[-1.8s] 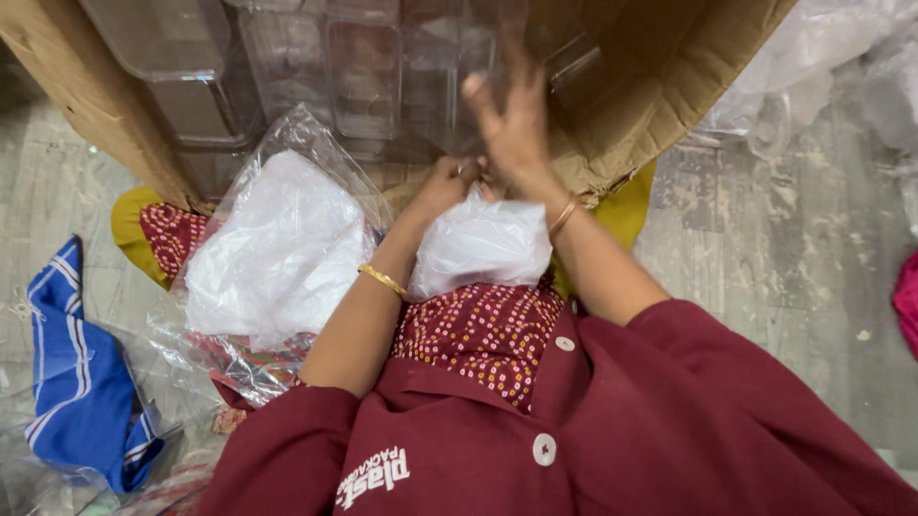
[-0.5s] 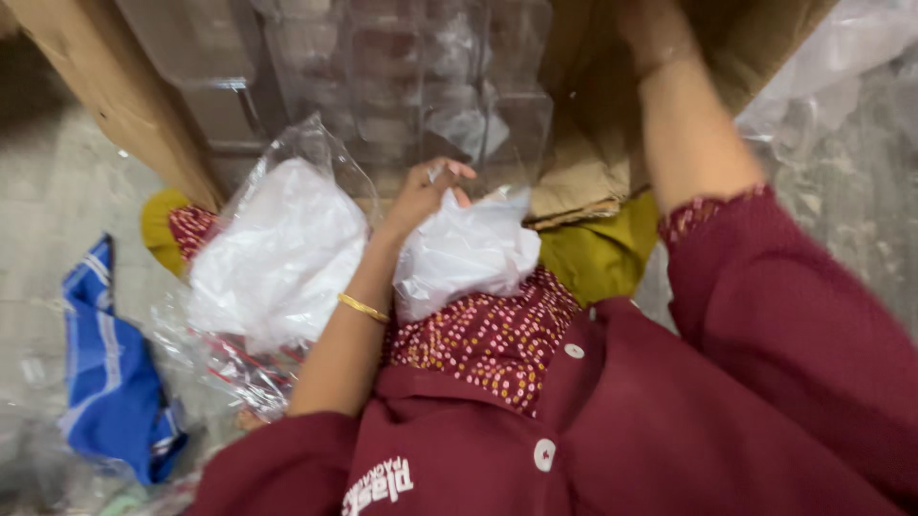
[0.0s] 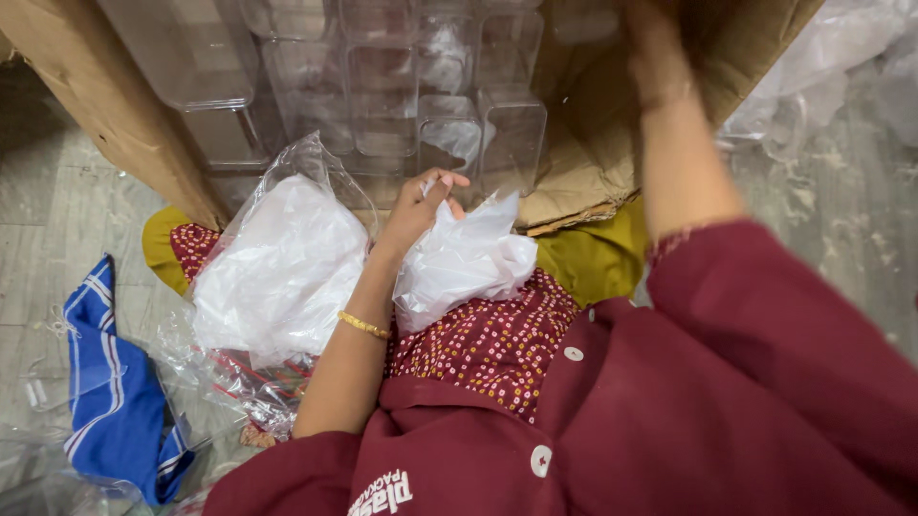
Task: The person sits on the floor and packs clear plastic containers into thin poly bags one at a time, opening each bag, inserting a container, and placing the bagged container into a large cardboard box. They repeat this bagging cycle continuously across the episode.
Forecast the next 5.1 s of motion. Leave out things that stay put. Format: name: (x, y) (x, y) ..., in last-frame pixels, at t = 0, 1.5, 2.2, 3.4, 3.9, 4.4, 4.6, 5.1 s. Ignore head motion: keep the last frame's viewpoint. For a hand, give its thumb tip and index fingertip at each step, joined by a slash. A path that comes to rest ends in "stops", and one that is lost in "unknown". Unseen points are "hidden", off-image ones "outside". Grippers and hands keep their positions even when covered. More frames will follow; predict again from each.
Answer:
bunch of thin white poly bags: (462, 261) (467, 255) (478, 210) (494, 207) (498, 180) (502, 154) (504, 189) (476, 214)
thin clear poly bag: hidden hidden hidden (517, 160) (611, 74) (641, 107) (623, 106) (569, 136)
left hand: (449, 179)/(466, 184) (453, 174)/(472, 186) (476, 78)/(513, 85) (506, 104)/(499, 122) unknown
right hand: outside (545, 65)/(594, 6) (499, 147)/(490, 127) (527, 102)/(520, 101) outside (657, 15)/(611, 18) (659, 32)/(614, 34) (594, 63)/(554, 77)

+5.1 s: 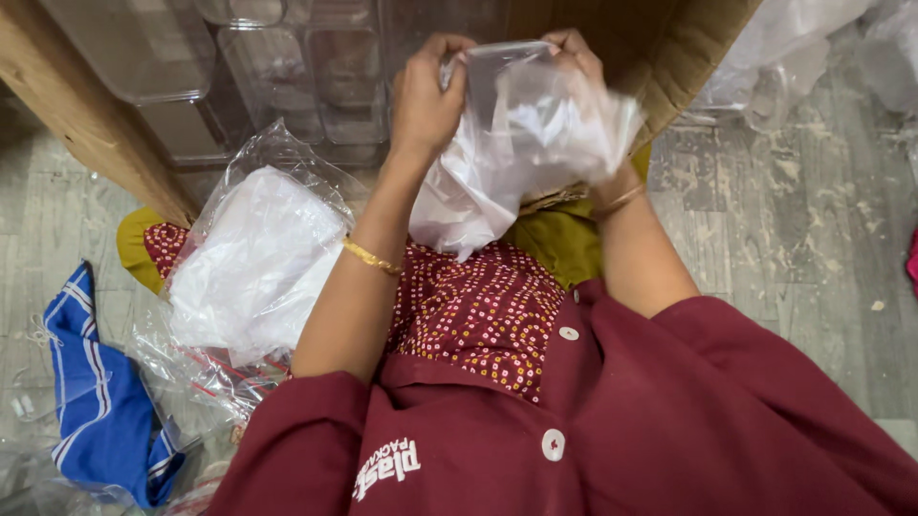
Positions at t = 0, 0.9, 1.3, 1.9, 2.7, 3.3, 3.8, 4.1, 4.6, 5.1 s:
bunch of thin white poly bags: (459, 201) (456, 184) (474, 198) (464, 178) (463, 187) (383, 135) (434, 179) (443, 192) (454, 190) (485, 204)
clear plastic container: (516, 115) (742, 174) (766, 127) stops
thin clear poly bag: (545, 115) (742, 179) (761, 134) stops
clear plastic container: hidden (487, 112) (487, 112) (487, 112) hidden hidden hidden (514, 117) (565, 210) (695, 149)
thin clear poly bag: hidden hidden hidden hidden (482, 131) (432, 65) (515, 135) (530, 127) (559, 199) (695, 154)
left hand: (459, 60)/(464, 50) (439, 58)/(461, 81) (474, 88)/(501, 105) (459, 103)/(457, 89) (446, 76)/(452, 93) (366, 19)/outside (468, 48)/(473, 40) (455, 73)/(453, 54) (512, 70)/(509, 78) (489, 96)/(497, 112)
right hand: (568, 38)/(529, 55) (784, 200)/(776, 186) (612, 94)/(635, 46) (499, 129)/(500, 120) (511, 66)/(499, 69) outside (574, 38)/(567, 35) (529, 74)/(531, 64) (632, 106)/(592, 103) (757, 151)/(748, 156)

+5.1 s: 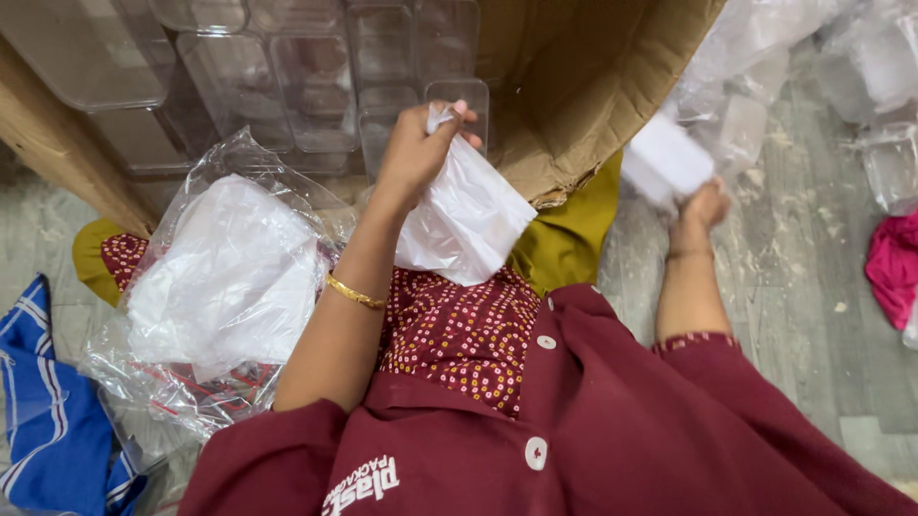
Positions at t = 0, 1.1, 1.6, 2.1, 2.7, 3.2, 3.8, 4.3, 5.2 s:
bunch of thin white poly bags: (462, 212) (458, 200) (457, 219) (437, 208) (443, 226) (415, 240) (447, 217) stops
clear plastic container: (459, 109) (459, 109) (459, 109) hidden hidden (449, 154) (703, 184) hidden hidden
thin clear poly bag: hidden hidden (473, 158) (464, 150) (471, 155) (441, 165) (707, 181) hidden hidden
left hand: (463, 105)/(472, 121) (445, 94)/(463, 112) (451, 120)/(456, 127) (424, 111)/(411, 82) (431, 102)/(434, 93) (396, 106)/(386, 102) (459, 111)/(469, 111) (449, 115)/(460, 119) (450, 122)/(431, 131)
right hand: (726, 159)/(717, 164) (486, 146)/(492, 133) (508, 112)/(500, 117) (501, 76)/(486, 60) (527, 87)/(520, 85) (475, 98)/(451, 103) (778, 148)/(766, 162) (763, 66)/(754, 53) (475, 140)/(471, 138)

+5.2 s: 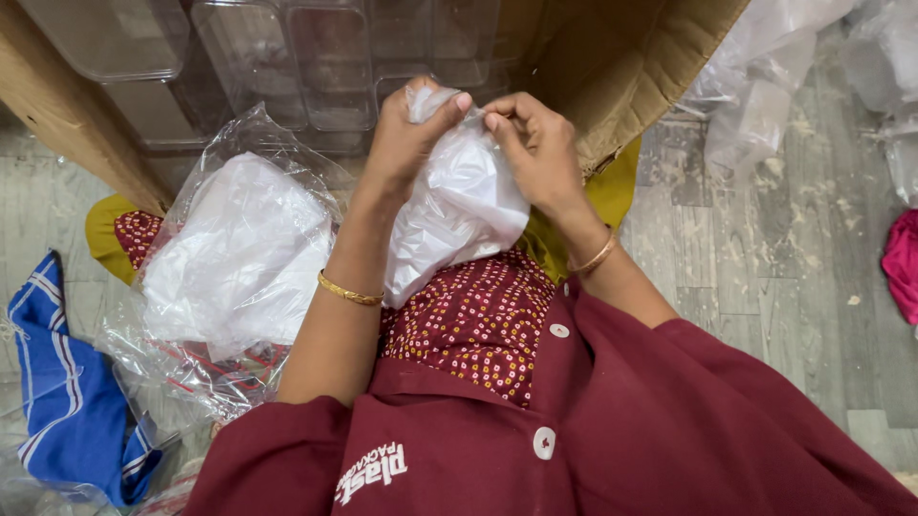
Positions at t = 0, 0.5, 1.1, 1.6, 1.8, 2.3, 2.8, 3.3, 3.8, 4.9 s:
bunch of thin white poly bags: (456, 198) (430, 220) (427, 192) (410, 208) (439, 198) (443, 232) (470, 245) (484, 201) (493, 188) (458, 231)
clear plastic container: (397, 97) (397, 97) hidden hidden hidden (461, 130) (423, 111) (730, 94) hidden hidden
thin clear poly bag: hidden (448, 169) (448, 142) (423, 157) (468, 145) (456, 128) (410, 108) (724, 100) hidden hidden
left hand: (465, 103)/(446, 112) (422, 125)/(430, 129) (370, 89)/(359, 86) (397, 104)/(389, 76) (427, 97)/(430, 90) (446, 147)/(440, 128) (488, 121)/(493, 117) (481, 119)/(476, 128) (477, 102)/(478, 113) (439, 151)/(429, 131)
right hand: (491, 122)/(487, 120) (480, 129)/(477, 153) (462, 63)/(454, 53) (485, 108)/(461, 74) (506, 81)/(494, 67) (487, 132)/(489, 115) (479, 177)/(506, 82) (764, 96)/(748, 98) (626, 72)/(652, 35) (485, 146)/(512, 71)

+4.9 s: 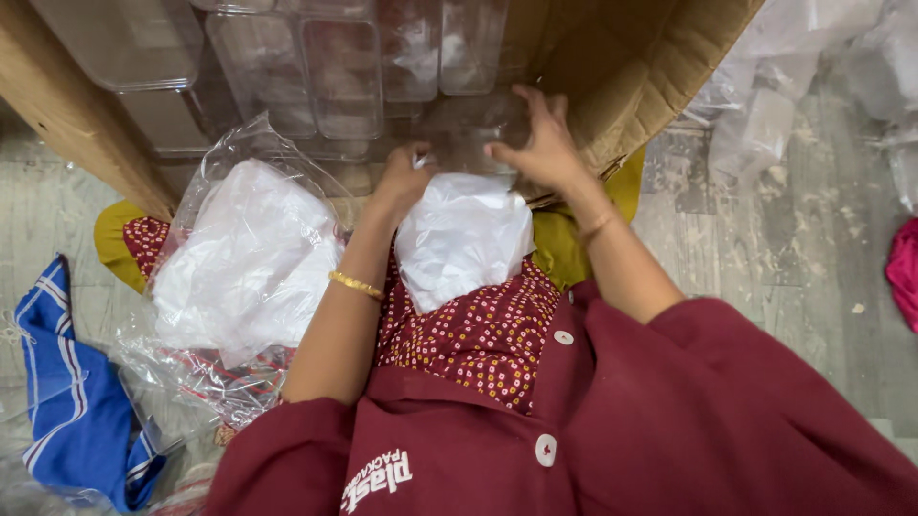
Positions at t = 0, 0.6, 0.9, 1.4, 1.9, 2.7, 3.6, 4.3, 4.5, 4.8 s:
bunch of thin white poly bags: (462, 236) (464, 241) (470, 241) (457, 242) (457, 237) (461, 233) (457, 232) (406, 198) stops
clear plastic container: (470, 132) (451, 126) (435, 132) (435, 132) (435, 132) (436, 138) (455, 131) (422, 56) stops
clear plastic container: hidden hidden hidden hidden hidden (557, 120) (558, 89) (555, 160) stops
left hand: (443, 157)/(433, 137) (435, 181)/(433, 159) (436, 190)/(443, 148) (419, 181)/(411, 160) (422, 180)/(413, 156) (415, 171)/(385, 123) (420, 155)/(399, 110) (368, 71)/(374, 69) (363, 80)/(361, 66) (366, 73)/(359, 54)
right hand: (490, 152)/(517, 78) (490, 67)/(488, 50) (513, 73)/(510, 39) (511, 30)/(536, 33) (499, 55)/(505, 69) (557, 144)/(591, 79) (561, 128)/(630, 70) (426, 65)/(493, 3) (433, 81)/(477, 21) (444, 85)/(478, 50)

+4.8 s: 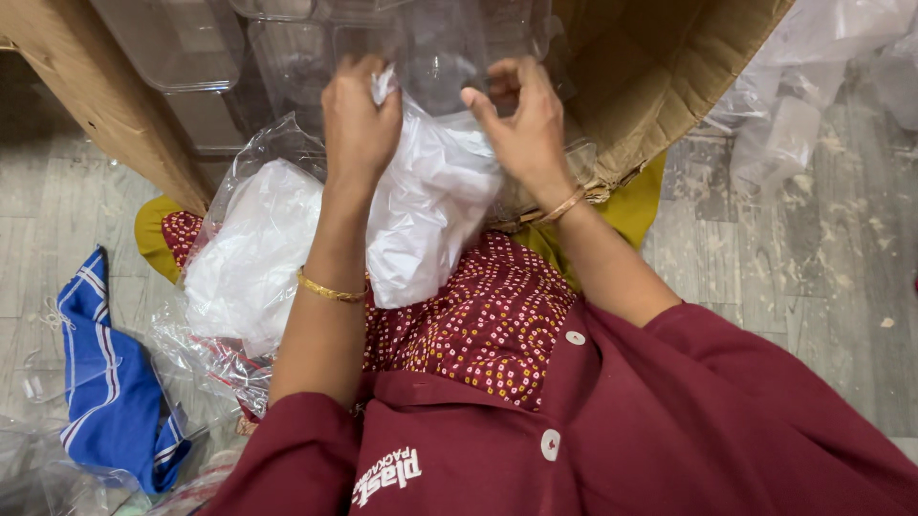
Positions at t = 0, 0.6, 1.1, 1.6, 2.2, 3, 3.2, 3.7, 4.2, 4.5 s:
bunch of thin white poly bags: (427, 198) (429, 212) (425, 219) (432, 179) (459, 207) (461, 229) (449, 233) (420, 242) (423, 222) (409, 222)
clear plastic container: (442, 64) hidden hidden hidden hidden (483, 135) (466, 208) (772, 146) hidden hidden
thin clear poly bag: hidden (449, 148) (434, 154) (438, 92) (501, 156) (478, 156) (464, 194) (776, 146) hidden hidden
clear plastic container: (577, 165) (577, 165) (577, 165) (577, 165) (577, 165) (577, 165) (577, 165) (577, 165) (577, 165) (523, 175)
left hand: (392, 78)/(386, 60) (404, 84)/(408, 69) (355, 78)/(376, 106) (367, 10)/outside (416, 95)/(419, 83) (427, 92)/(418, 89) (474, 39)/(457, 38) (453, 150)/(450, 150) (429, 112)/(435, 131) (403, 108)/(416, 126)
right hand: (467, 91)/(501, 57) (457, 106)/(454, 97) (494, 69)/(482, 95) unknown

